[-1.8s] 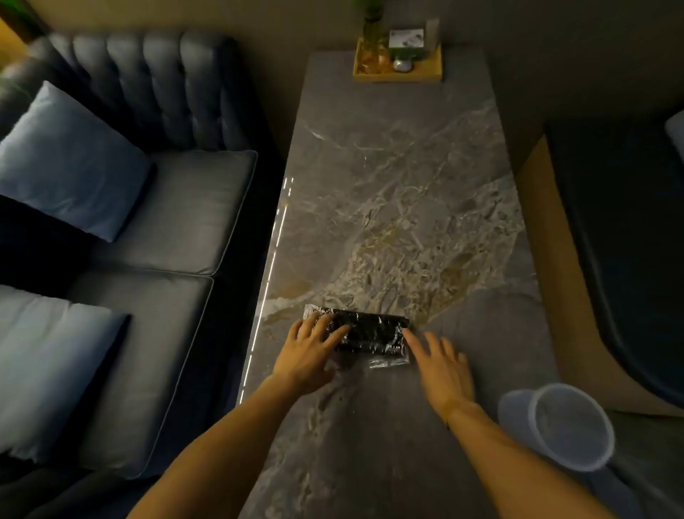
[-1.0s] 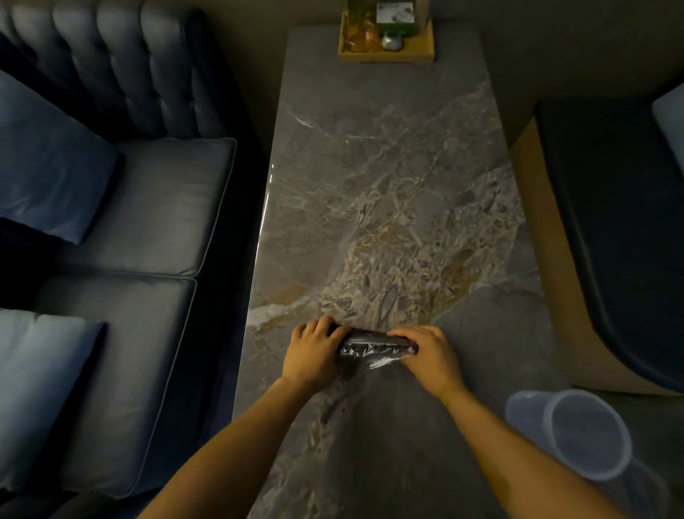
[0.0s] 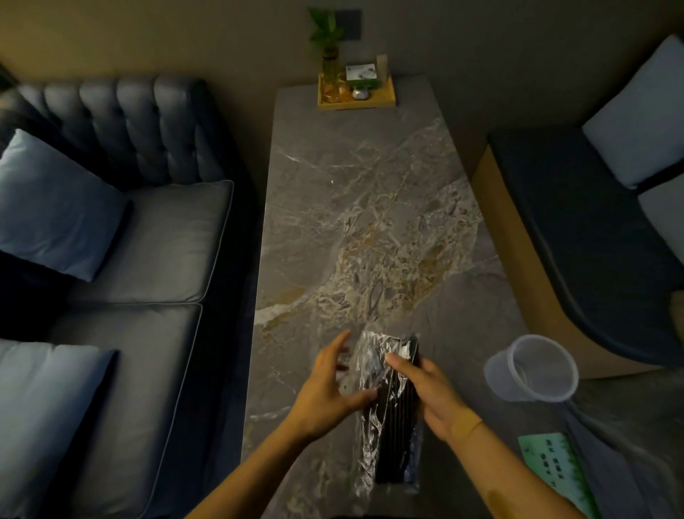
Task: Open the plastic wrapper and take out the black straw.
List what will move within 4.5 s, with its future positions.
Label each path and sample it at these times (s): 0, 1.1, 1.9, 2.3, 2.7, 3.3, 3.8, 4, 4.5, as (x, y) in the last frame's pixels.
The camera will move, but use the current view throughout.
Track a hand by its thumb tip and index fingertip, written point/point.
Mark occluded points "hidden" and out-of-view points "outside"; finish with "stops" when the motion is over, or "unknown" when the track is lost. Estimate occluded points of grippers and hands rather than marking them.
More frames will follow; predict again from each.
bundle of black straws: (397, 415) (399, 432) (394, 415) (395, 406) (387, 397) (379, 386) (379, 374) (373, 370) (364, 367)
clear plastic wrapper: (389, 412) (398, 416) (388, 402) (392, 391) (387, 374) (374, 375) (373, 385) (380, 382) (365, 381)
left hand: (378, 391)/(358, 335) (362, 299)/(364, 299) (379, 342)/(376, 339) (341, 327)/(345, 324) (366, 314)/(360, 318) (379, 337)/(377, 336) (403, 360)/(380, 360) (369, 345)/(353, 352) (340, 336)/(337, 334)
right hand: (384, 357)/(382, 353) (383, 415)/(375, 380) (381, 370)/(380, 347) (396, 365)/(389, 351) (381, 369)/(388, 356) (373, 391)/(380, 352) (395, 344)/(392, 348) (414, 344)/(413, 348) (423, 351)/(421, 342)

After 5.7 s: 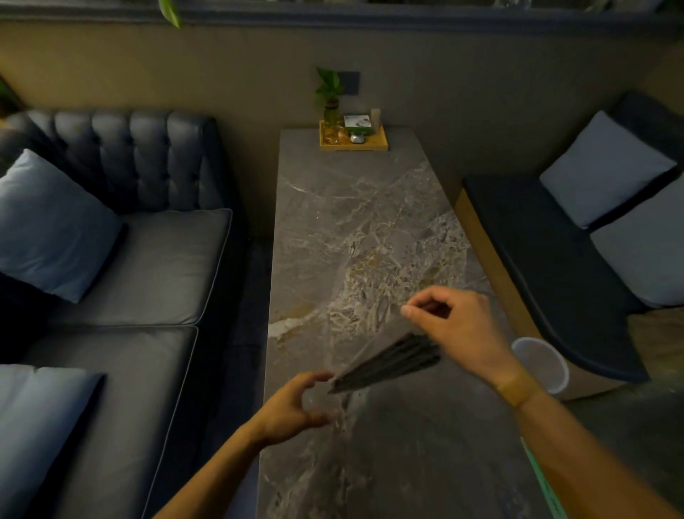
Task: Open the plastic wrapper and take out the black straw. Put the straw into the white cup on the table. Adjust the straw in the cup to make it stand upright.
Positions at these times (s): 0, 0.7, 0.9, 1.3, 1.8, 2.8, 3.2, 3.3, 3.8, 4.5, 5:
bundle of black straws: (389, 363) (418, 360) (432, 367) (438, 368) (446, 356) (505, 348) (539, 358) stops
clear plastic wrapper: (389, 355) (447, 350) (472, 362) (499, 363) (502, 351) (532, 314) (555, 303) (558, 303) (543, 289) (448, 317) (398, 420)
left hand: (334, 410)/(336, 374) (358, 373)/(361, 366) (382, 362)/(389, 359) (422, 352)/(439, 350) (446, 325)/(470, 322) (557, 260)/(568, 255) (621, 241)/(631, 237) (630, 238)/(642, 234) (589, 206)/(601, 199) (359, 273)/(365, 265) (292, 428)/(293, 421)
right hand: (406, 310)/(410, 313) (551, 304)/(543, 306) (573, 322)/(564, 322) (581, 325)/(576, 331) (577, 333)/(574, 338) (587, 341)/(585, 344) (589, 347)/(590, 350) (591, 347)/(591, 351) (589, 326)/(589, 331) (543, 283)/(534, 287) (452, 356)/(451, 353)

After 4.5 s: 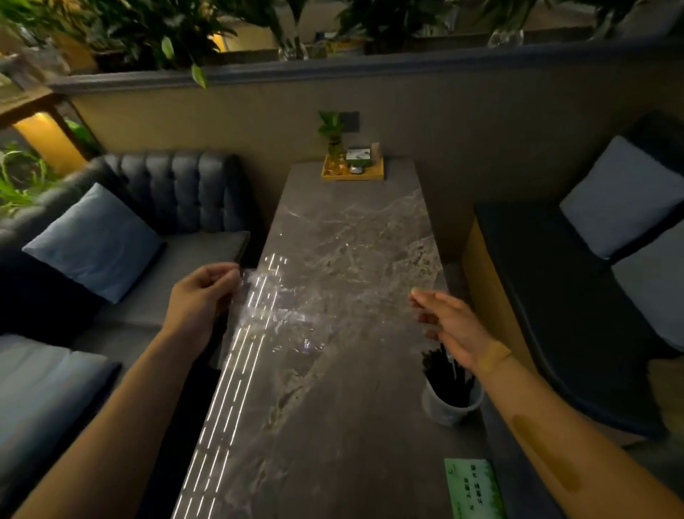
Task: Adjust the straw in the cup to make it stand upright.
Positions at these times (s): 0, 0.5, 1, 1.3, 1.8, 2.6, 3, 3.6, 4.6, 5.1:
bundle of black straws: (448, 380) (448, 380) (448, 380) (448, 380) (448, 380) (448, 380) (448, 380) (453, 372) (465, 361) (461, 367)
clear plastic wrapper: (321, 319) (292, 417) (293, 444) (295, 440) (301, 449) (292, 450) stops
left hand: (237, 276)/(239, 269) (200, 409)/(202, 403) (214, 430)/(217, 425) (226, 427)/(227, 419) (228, 426)/(230, 416) (334, 423)/(337, 405) (403, 426)/(395, 386) (477, 405)/(437, 322) (477, 344)/(479, 343) (478, 356)/(473, 348)
right hand: (413, 294)/(411, 298) (345, 361)/(345, 358) (351, 400)/(349, 393) (355, 407)/(354, 402) (359, 419)/(364, 404) (435, 455)/(440, 443) (502, 446)/(507, 412) (465, 405)/(472, 334) unknown

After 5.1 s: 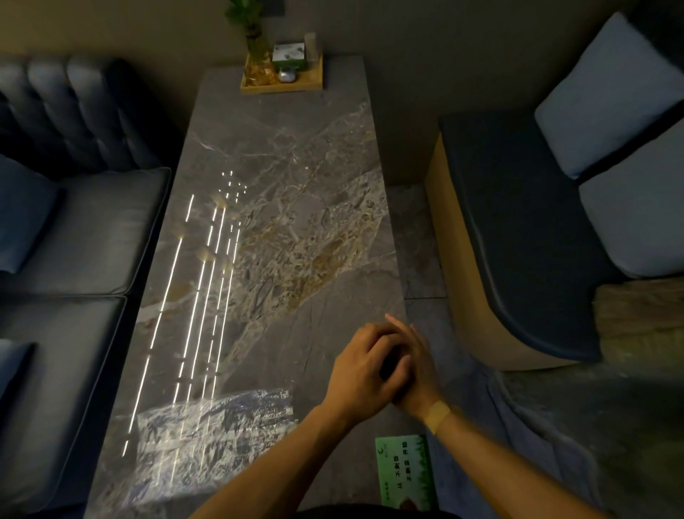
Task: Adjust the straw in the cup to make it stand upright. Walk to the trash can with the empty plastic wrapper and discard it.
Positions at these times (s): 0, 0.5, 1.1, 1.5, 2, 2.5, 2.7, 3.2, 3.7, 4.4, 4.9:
bundle of black straws: (390, 362) (380, 359) (369, 356) stops
left hand: (409, 352)/(405, 339) (405, 353)/(406, 341) (385, 384)/(355, 316) (392, 368)/(368, 333) (382, 372)/(359, 335) (374, 381)/(346, 338) (365, 407)/(338, 357) (346, 479)/(323, 432) outside/(262, 501) (136, 478)/(134, 456) (151, 444)/(155, 405)

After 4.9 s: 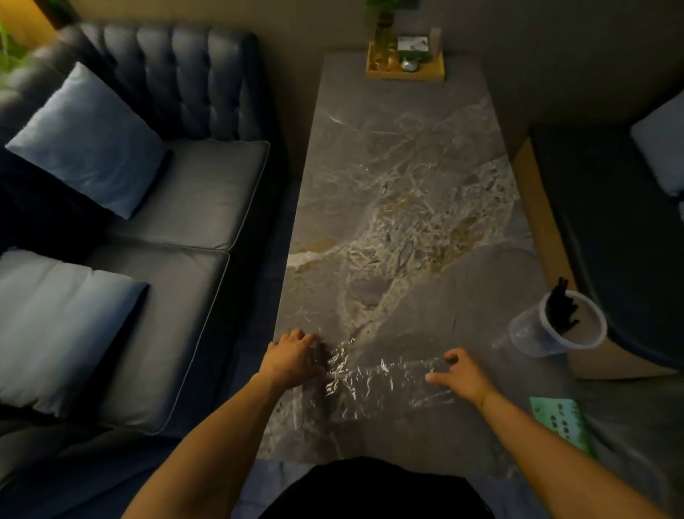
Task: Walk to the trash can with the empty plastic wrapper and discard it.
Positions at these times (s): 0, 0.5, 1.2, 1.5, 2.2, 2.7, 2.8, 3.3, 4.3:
clear plastic wrapper: (374, 383) (391, 401) (628, 512) outside outside outside outside outside hidden
left hand: (323, 371)/(318, 339) (340, 368)/(337, 368) (529, 451)/(528, 453) outside outside outside outside outside unknown
right hand: (426, 381)/(446, 361) (451, 408)/(456, 406) outside outside outside outside outside outside unknown

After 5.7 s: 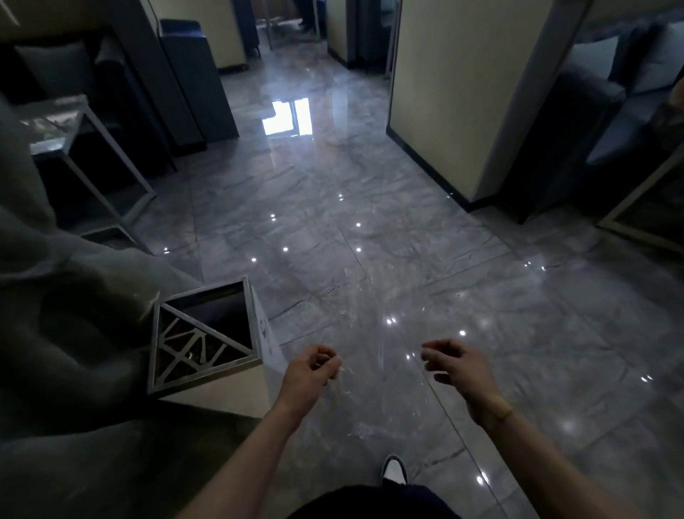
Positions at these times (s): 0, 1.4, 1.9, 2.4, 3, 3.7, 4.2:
clear plastic wrapper: (382, 353) (298, 206) (249, 190) (232, 214) (241, 269) (239, 282) (230, 284)
left hand: (340, 356)/(338, 355) (272, 222)/(269, 219) (235, 210)/(235, 206) (227, 236)/(228, 238) (245, 291)/(244, 291) (250, 316)/(250, 312) (243, 292)/(228, 299)
right hand: (426, 347)/(424, 344) (324, 198)/(323, 199) (272, 177)/(270, 179) (241, 198)/(239, 200) (237, 235)/(228, 244) (230, 253)/(224, 257) (224, 266)/(226, 272)

